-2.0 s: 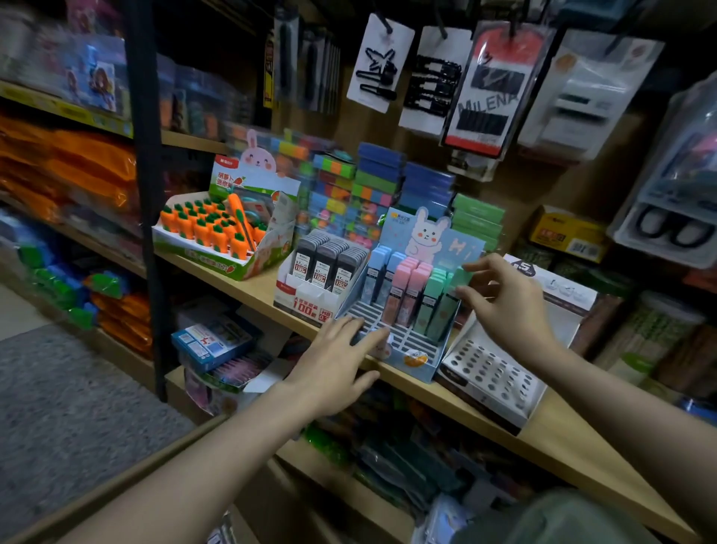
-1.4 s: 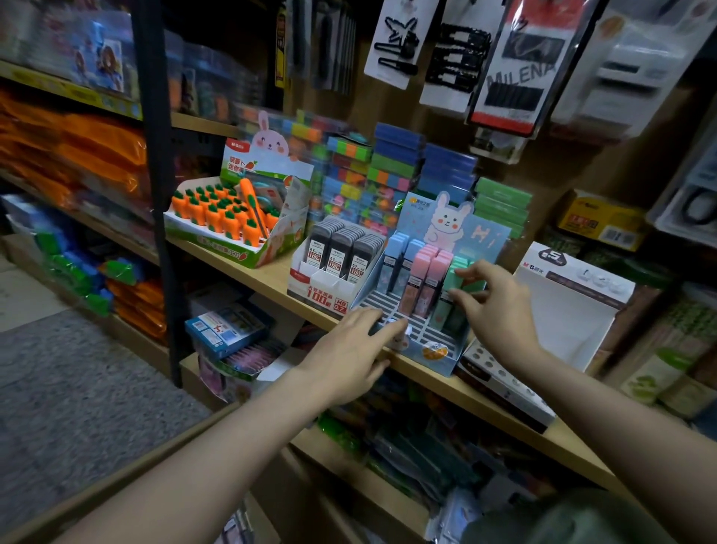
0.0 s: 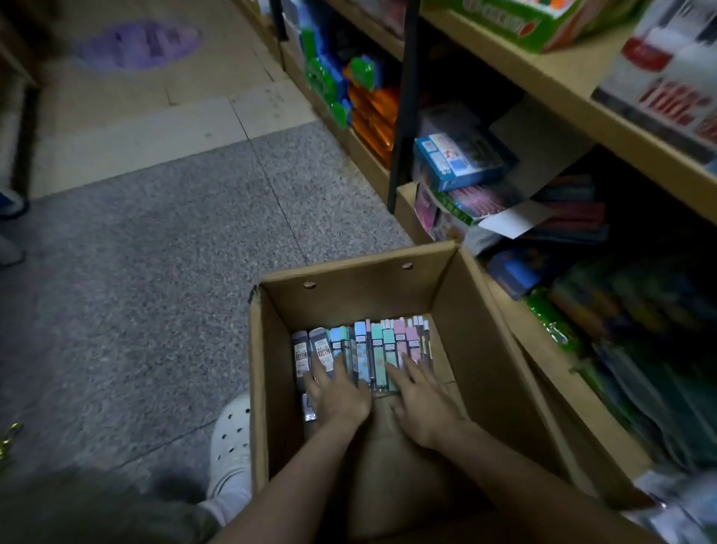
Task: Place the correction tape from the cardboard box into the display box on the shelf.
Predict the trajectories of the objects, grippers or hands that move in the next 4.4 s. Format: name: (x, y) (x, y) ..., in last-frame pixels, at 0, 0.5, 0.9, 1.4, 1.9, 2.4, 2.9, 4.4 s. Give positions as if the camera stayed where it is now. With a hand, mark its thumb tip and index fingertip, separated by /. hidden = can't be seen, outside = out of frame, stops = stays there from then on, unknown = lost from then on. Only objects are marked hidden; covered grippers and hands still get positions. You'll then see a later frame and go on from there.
blue slim stationery case: hidden hidden hidden hidden (411, 385) (410, 389) (480, 313) outside
grey case with white label: hidden hidden hidden hidden (340, 382) (348, 387) (417, 294) outside
left hand: (362, 375)/(336, 349) (365, 384)/(340, 354) (388, 397)/(373, 364) (383, 397)/(368, 364) (376, 404)/(356, 364) (353, 382)/(344, 372) (433, 292)/(441, 261) outside
right hand: (392, 396)/(387, 354) (375, 406)/(373, 378) (398, 419)/(401, 395) (386, 411)/(387, 375) (401, 393)/(405, 360) (403, 394)/(417, 351) (468, 312)/(500, 262) outside

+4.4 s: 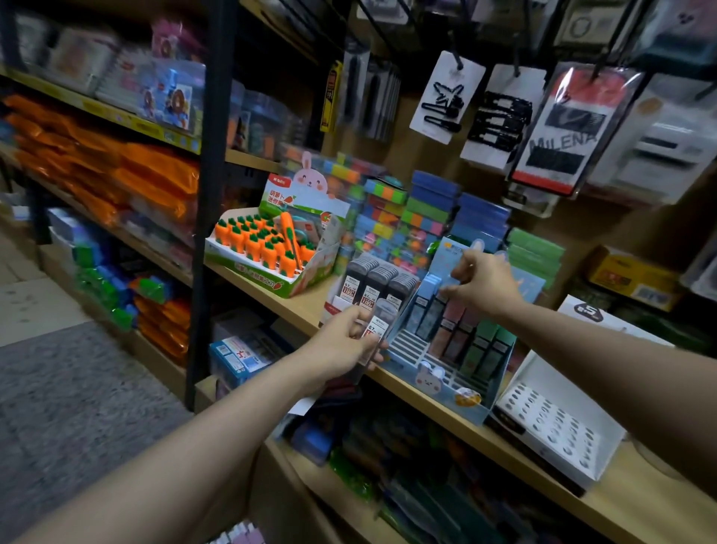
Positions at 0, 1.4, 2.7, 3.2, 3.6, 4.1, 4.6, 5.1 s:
grey case with white label: (373, 333) (364, 322) (348, 289) stops
left hand: (374, 334)/(381, 325) (369, 318)/(374, 313) (329, 317)/(326, 293) outside outside outside outside outside
right hand: (440, 291)/(457, 280) (364, 299)/(371, 282) (365, 242)/(367, 235) outside outside outside outside outside

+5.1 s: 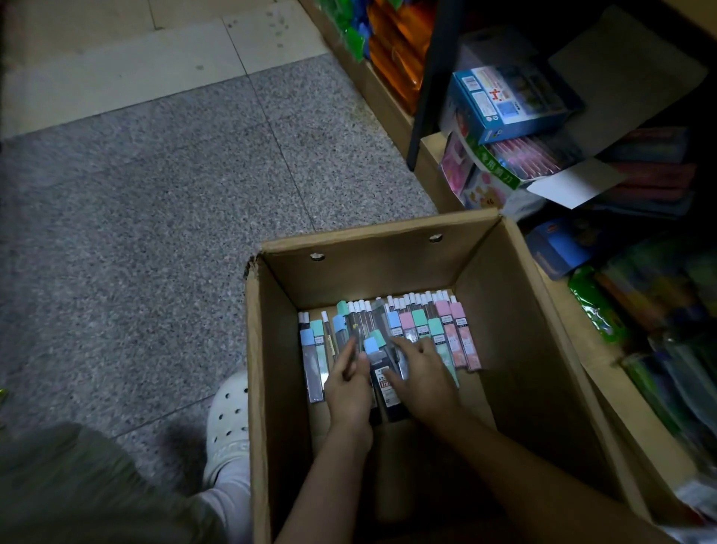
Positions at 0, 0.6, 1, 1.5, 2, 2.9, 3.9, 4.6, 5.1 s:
green slim stationery case: (384, 353) (391, 359) (438, 337) outside hidden hidden hidden hidden hidden
grey case with white label: (352, 359) (345, 361) (366, 329) (699, 220) outside outside hidden outside outside
left hand: (362, 355)/(355, 336) (362, 356)/(345, 353) (382, 329)/(379, 322) outside unknown
right hand: (383, 367)/(391, 333) (383, 330)/(386, 332) (442, 294)/(447, 299) outside unknown

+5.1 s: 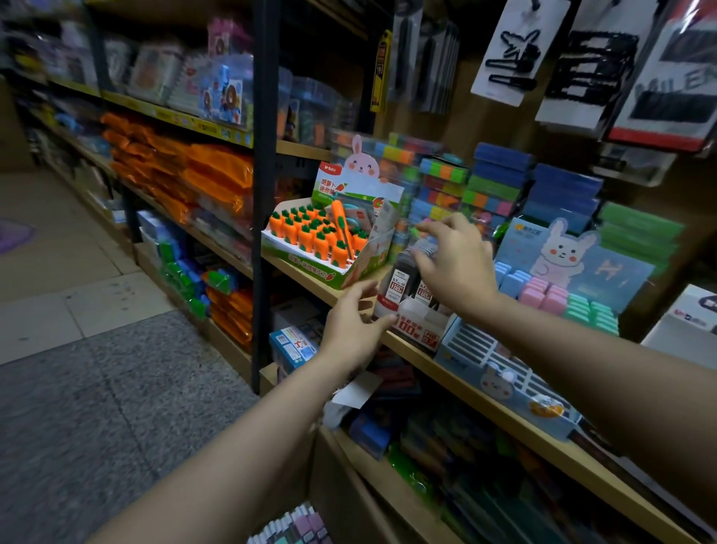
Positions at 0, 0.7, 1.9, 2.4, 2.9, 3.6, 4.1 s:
green slim stationery case: outside outside outside (384, 473) (607, 402) (578, 360) (580, 363)
grey case with white label: hidden hidden outside (318, 452) (445, 405) (454, 373) (455, 369)
left hand: (395, 314)/(381, 281) outside outside (326, 447)/(337, 397) (455, 391)/(447, 349) (462, 361)/(457, 335) (463, 360)/(459, 340)
right hand: (410, 247)/(416, 224) outside outside/(317, 527) (370, 489)/(390, 407) (571, 371)/(630, 350) (564, 348)/(587, 329) (562, 349)/(576, 316)

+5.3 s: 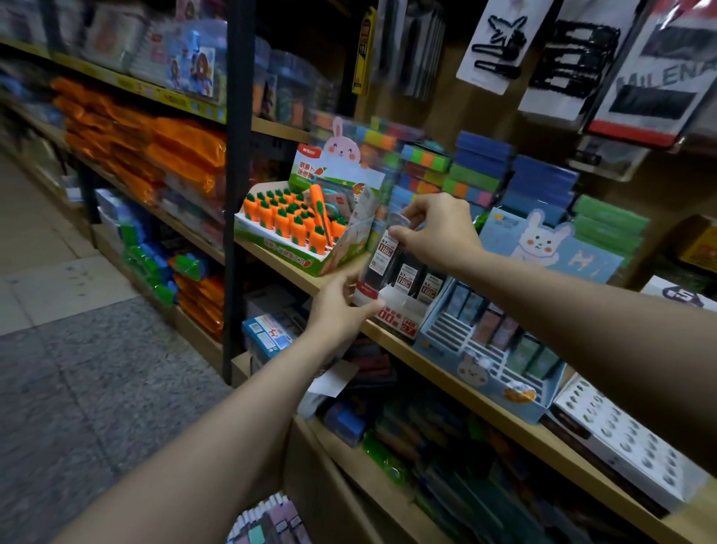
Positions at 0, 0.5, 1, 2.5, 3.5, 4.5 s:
grey case with white label: (383, 257) (376, 273) stops
green slim stationery case: outside outside outside outside (303, 530) (496, 416)
blue slim stationery case: hidden hidden hidden outside outside (472, 370)
grey case with white label: outside outside outside outside (222, 510) (451, 317)
left hand: (384, 302)/(364, 274) (375, 311)/(365, 274) (251, 512)/(245, 497) outside (256, 517)/(245, 515) (487, 330)/(486, 314)
right hand: (389, 225)/(401, 221) (378, 241)/(390, 221) (304, 481)/(303, 518) outside/(254, 529) (297, 511)/(300, 471) (493, 382)/(486, 362)

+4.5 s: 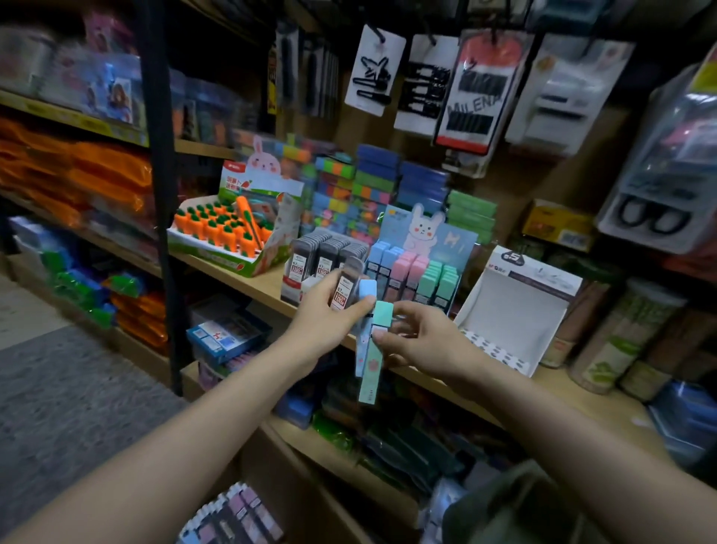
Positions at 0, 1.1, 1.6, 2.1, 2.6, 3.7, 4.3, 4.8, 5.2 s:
green slim stationery case: (375, 352) (436, 303) (427, 305) stops
blue slim stationery case: (364, 326) (355, 320) (346, 317) (352, 279) (373, 271) hidden hidden (372, 265) (372, 265)
grey case with white label: (344, 288) (331, 279) (322, 280) (296, 279) (313, 285) (315, 278) (301, 252) (296, 268) (293, 269)
left hand: (373, 295)/(370, 284) (359, 286)/(357, 275) (352, 287)/(346, 282) (328, 279)/(318, 284) (337, 292)/(335, 287) (321, 281)/(326, 270) (311, 283)/(290, 265) (300, 298)/(291, 265) (244, 387)/(248, 380)
right hand: (375, 330)/(371, 317) (437, 293)/(450, 270) (429, 287)/(444, 256) (345, 274)/(351, 237) (371, 263)/(378, 240) (312, 264)/(312, 239) (301, 230)/(307, 215) (307, 248)/(304, 217) (278, 390)/(271, 382)

